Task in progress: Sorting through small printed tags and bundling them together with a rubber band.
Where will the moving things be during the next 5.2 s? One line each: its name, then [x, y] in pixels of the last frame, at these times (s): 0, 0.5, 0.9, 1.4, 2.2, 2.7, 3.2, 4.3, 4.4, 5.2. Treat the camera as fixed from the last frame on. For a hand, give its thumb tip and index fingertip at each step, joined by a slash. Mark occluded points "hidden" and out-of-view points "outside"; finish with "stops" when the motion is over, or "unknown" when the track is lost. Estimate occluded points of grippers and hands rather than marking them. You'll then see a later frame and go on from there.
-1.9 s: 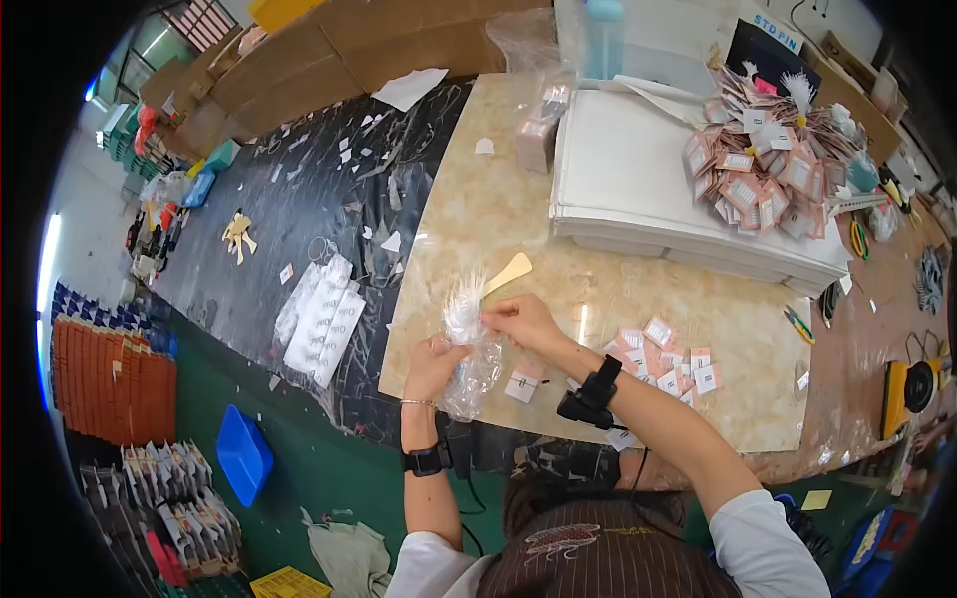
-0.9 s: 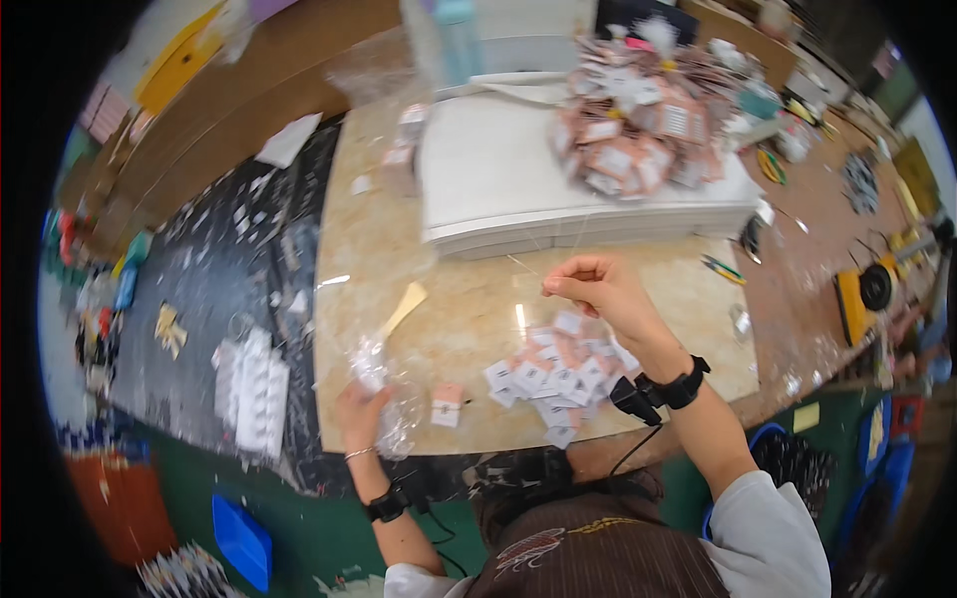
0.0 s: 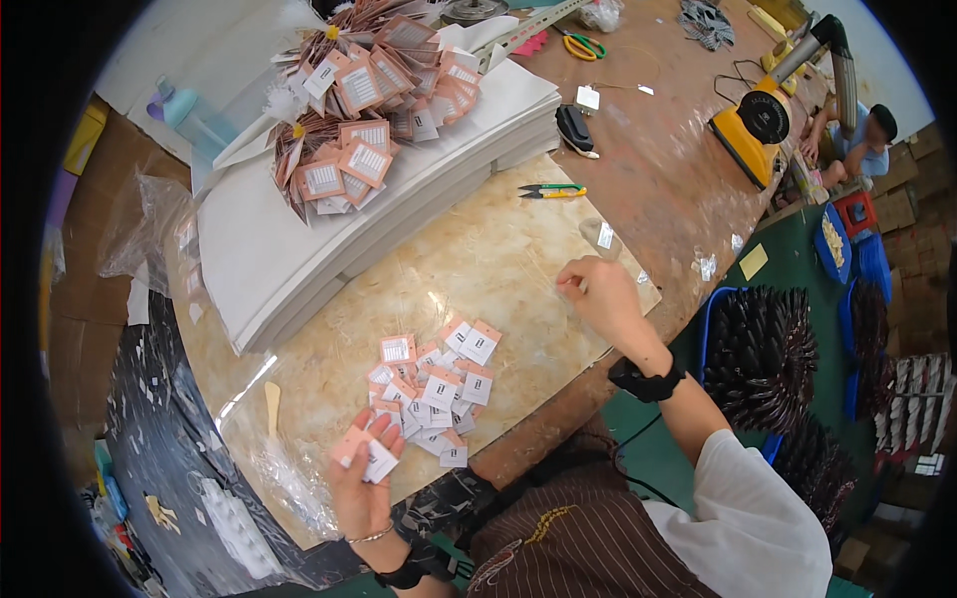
thin stack of pink and white tags: [363, 453] [413, 431] [417, 423] [432, 423] [401, 434] [370, 441] [392, 426] [425, 421] [425, 421] [392, 425]
left hand: [362, 443]/[360, 415] [411, 424]/[415, 406] [424, 421]/[418, 403] [435, 425]/[427, 407] [421, 422]/[413, 417] [378, 424]/[375, 432] [389, 429]/[393, 409] [425, 419]/[417, 411] [426, 419]/[418, 411] [406, 412]/[396, 416]
right hand: [568, 286]/[569, 283] [541, 274]/[535, 268] [485, 362]/[484, 353] [455, 411]/[454, 396] [496, 268]/[504, 264] [547, 253]/[551, 250] [537, 252]/[539, 244] [437, 399]/[439, 392] [436, 399]/[438, 392] [507, 327]/[508, 326]

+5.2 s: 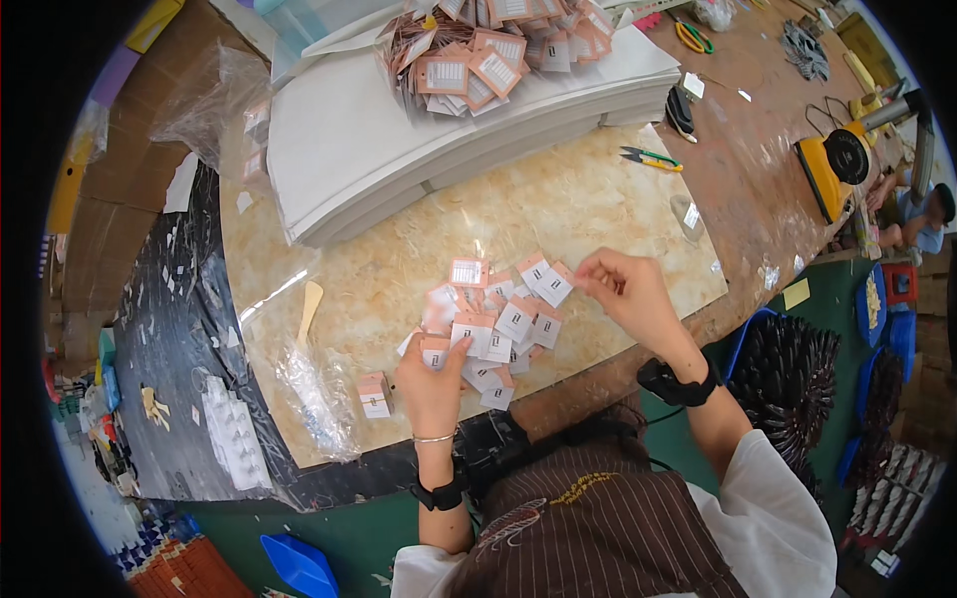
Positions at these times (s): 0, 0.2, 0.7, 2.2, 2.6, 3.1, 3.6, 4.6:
thin stack of pink and white tags: [434, 353] [403, 361] [429, 365] [481, 366] [437, 359] [431, 357] [474, 348] [496, 352]
left hand: [458, 340]/[445, 342] [422, 345]/[414, 347] [440, 357]/[442, 345] [476, 369]/[480, 352] [461, 355]/[454, 344] [442, 357]/[438, 340] [487, 351]/[480, 333] [503, 347]/[499, 330]
right hand: [589, 275]/[590, 274] [624, 292]/[622, 287] [573, 362]/[557, 352] [508, 319]/[508, 327] [619, 234]/[626, 232] [627, 251]/[632, 249] [619, 248]/[622, 246] [527, 326]/[529, 316]

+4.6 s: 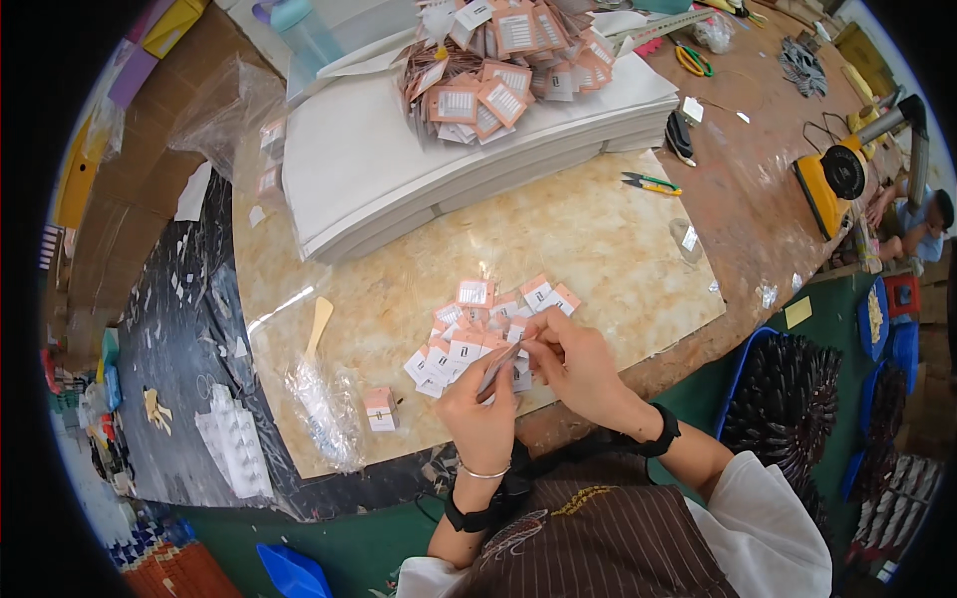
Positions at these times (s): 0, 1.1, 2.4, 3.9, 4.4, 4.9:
thin stack of pink and white tags: [499, 369] [426, 371] [499, 383] [385, 398] stops
left hand: [506, 365]/[503, 349] [432, 373]/[433, 358] [501, 380]/[500, 364] [350, 414]/[343, 408] [361, 412]/[338, 401] [352, 409]/[336, 397]
right hand: [529, 344]/[530, 336] [599, 322]/[610, 321] [523, 350]/[516, 352] [360, 382]/[360, 384] [358, 392]/[358, 385] [348, 390]/[348, 388]

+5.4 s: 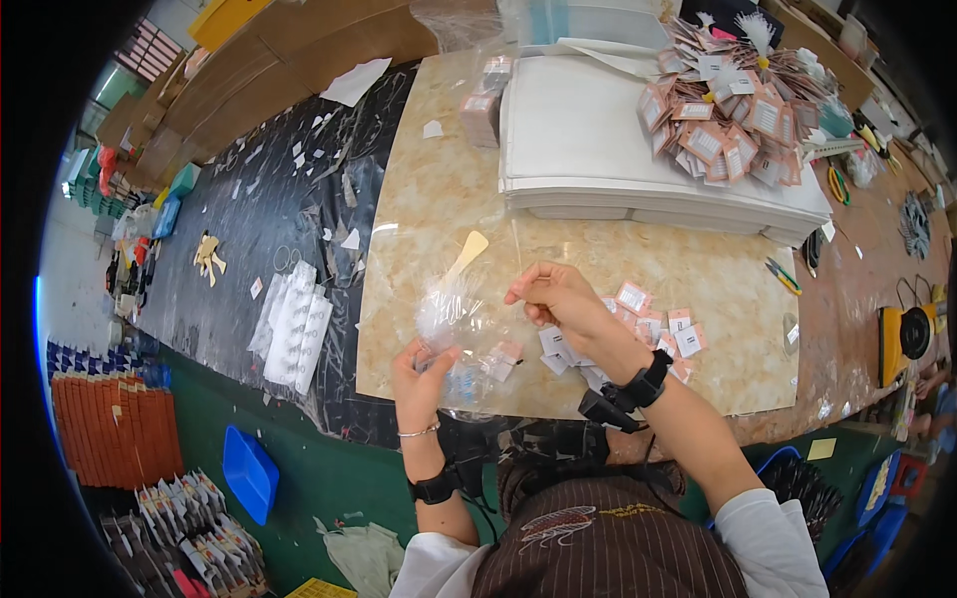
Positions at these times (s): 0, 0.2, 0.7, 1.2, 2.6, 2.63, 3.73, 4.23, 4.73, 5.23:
clear bag of plastic tag fasteners: [455, 338] [436, 342] [434, 353] stops
thin stack of pink and white tags: [505, 353] [505, 353] [505, 353] [505, 335] [594, 382] [593, 384] [454, 362] hidden hidden hidden
thick stack of pink and white tags: [498, 365] [498, 365] [498, 365] [498, 365] [498, 365] [498, 365] [498, 365] [509, 359] [529, 357] [666, 333]
left hand: [456, 351]/[450, 336] [429, 350]/[422, 340] [369, 336]/[356, 330] [525, 335]/[526, 312] [619, 379]/[619, 369] [617, 381]/[617, 371] [470, 362]/[465, 358] [512, 366]/[494, 347] [519, 353]/[541, 321] [658, 316]/[687, 304]
right hand: [519, 287]/[523, 287] [606, 260]/[612, 260] [758, 352]/[758, 355] [777, 346]/[774, 341] [648, 359]/[641, 362] [645, 360]/[639, 366] [769, 337]/[771, 337] [778, 335]/[781, 337] [777, 333]/[778, 334] [708, 339]/[706, 332]

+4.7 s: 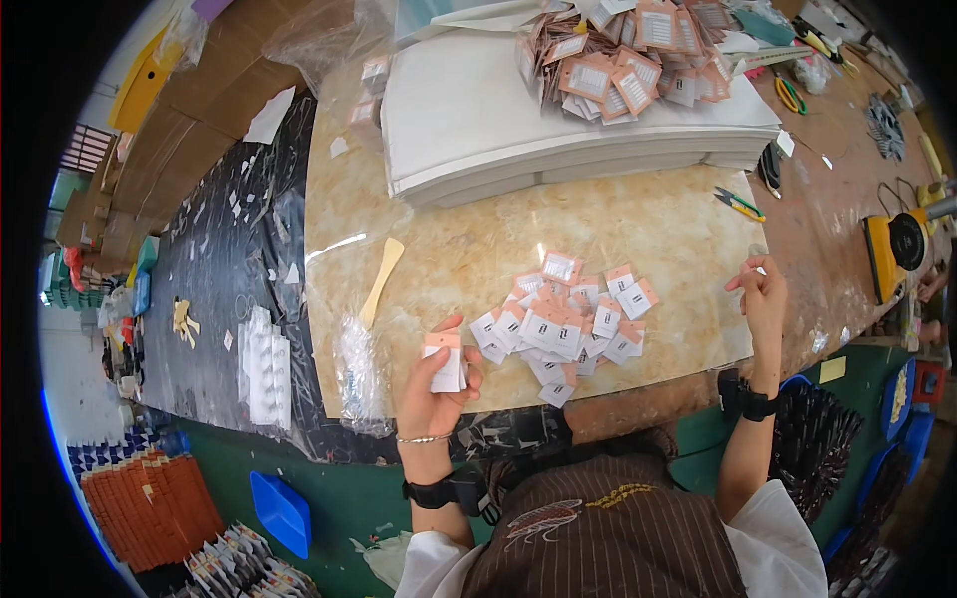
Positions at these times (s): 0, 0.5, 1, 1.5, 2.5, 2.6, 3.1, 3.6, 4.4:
thick stack of pink and white tags: [444, 362] [593, 306] [627, 312] [494, 274] [533, 339] [530, 342] [530, 345] [538, 346] [540, 348]
yellow rubber band: hidden [598, 300] [637, 309] [648, 291] [664, 262] stops
left hand: [437, 358]/[459, 319] [569, 291]/[608, 267] [612, 294]/[643, 277] [468, 270]/[484, 241] [560, 341]/[540, 314] [560, 344]/[539, 316] [560, 346]/[538, 316] [568, 344]/[546, 317] [566, 345]/[545, 320]
right hand: [742, 270]/[743, 271] [639, 302]/[636, 295] [647, 309]/[642, 313] [673, 300]/[669, 302] [591, 360]/[591, 365] [588, 361]/[590, 367] [596, 358]/[594, 364] [600, 354]/[597, 362] [603, 348]/[600, 353]

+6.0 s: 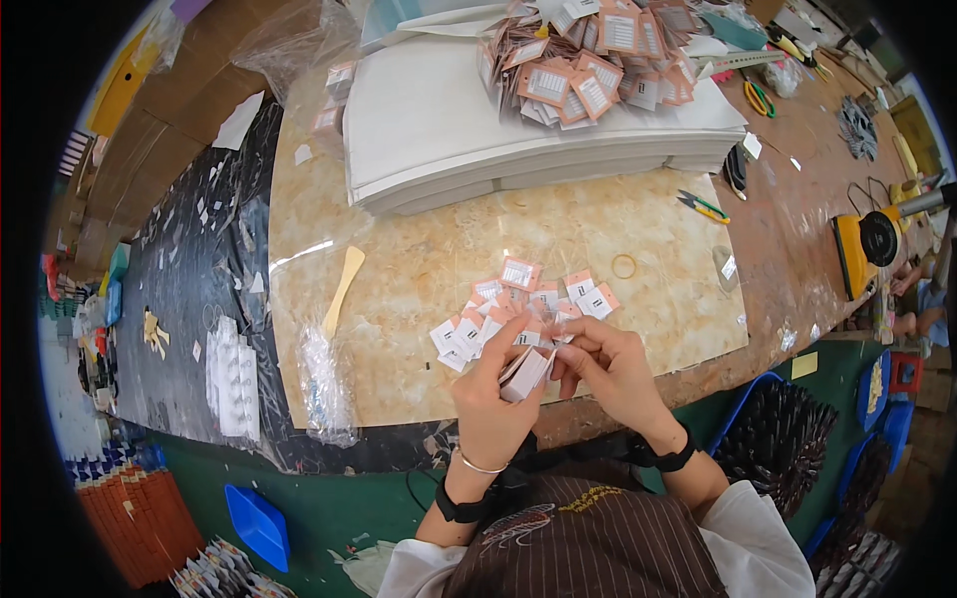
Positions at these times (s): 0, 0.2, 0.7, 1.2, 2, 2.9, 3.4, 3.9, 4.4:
thick stack of pink and white tags: [525, 371] [530, 378] [498, 345] [446, 340] [491, 358] [531, 379] [477, 345] [468, 343] [476, 357]
left hand: [537, 367]/[522, 316] [538, 372]/[533, 319] [524, 356]/[507, 329] [473, 344]/[458, 319] [524, 358]/[501, 332] [533, 377]/[541, 353] [507, 353]/[492, 330] [494, 351]/[478, 318] [505, 357]/[482, 329]
right hand: [560, 351]/[551, 338] [568, 346]/[558, 352] [629, 260]/[621, 262] [584, 333]/[582, 332] [545, 356]/[549, 359] [573, 331]/[561, 340] [649, 265]/[645, 255] [540, 361]/[532, 362] [531, 364]/[530, 370]

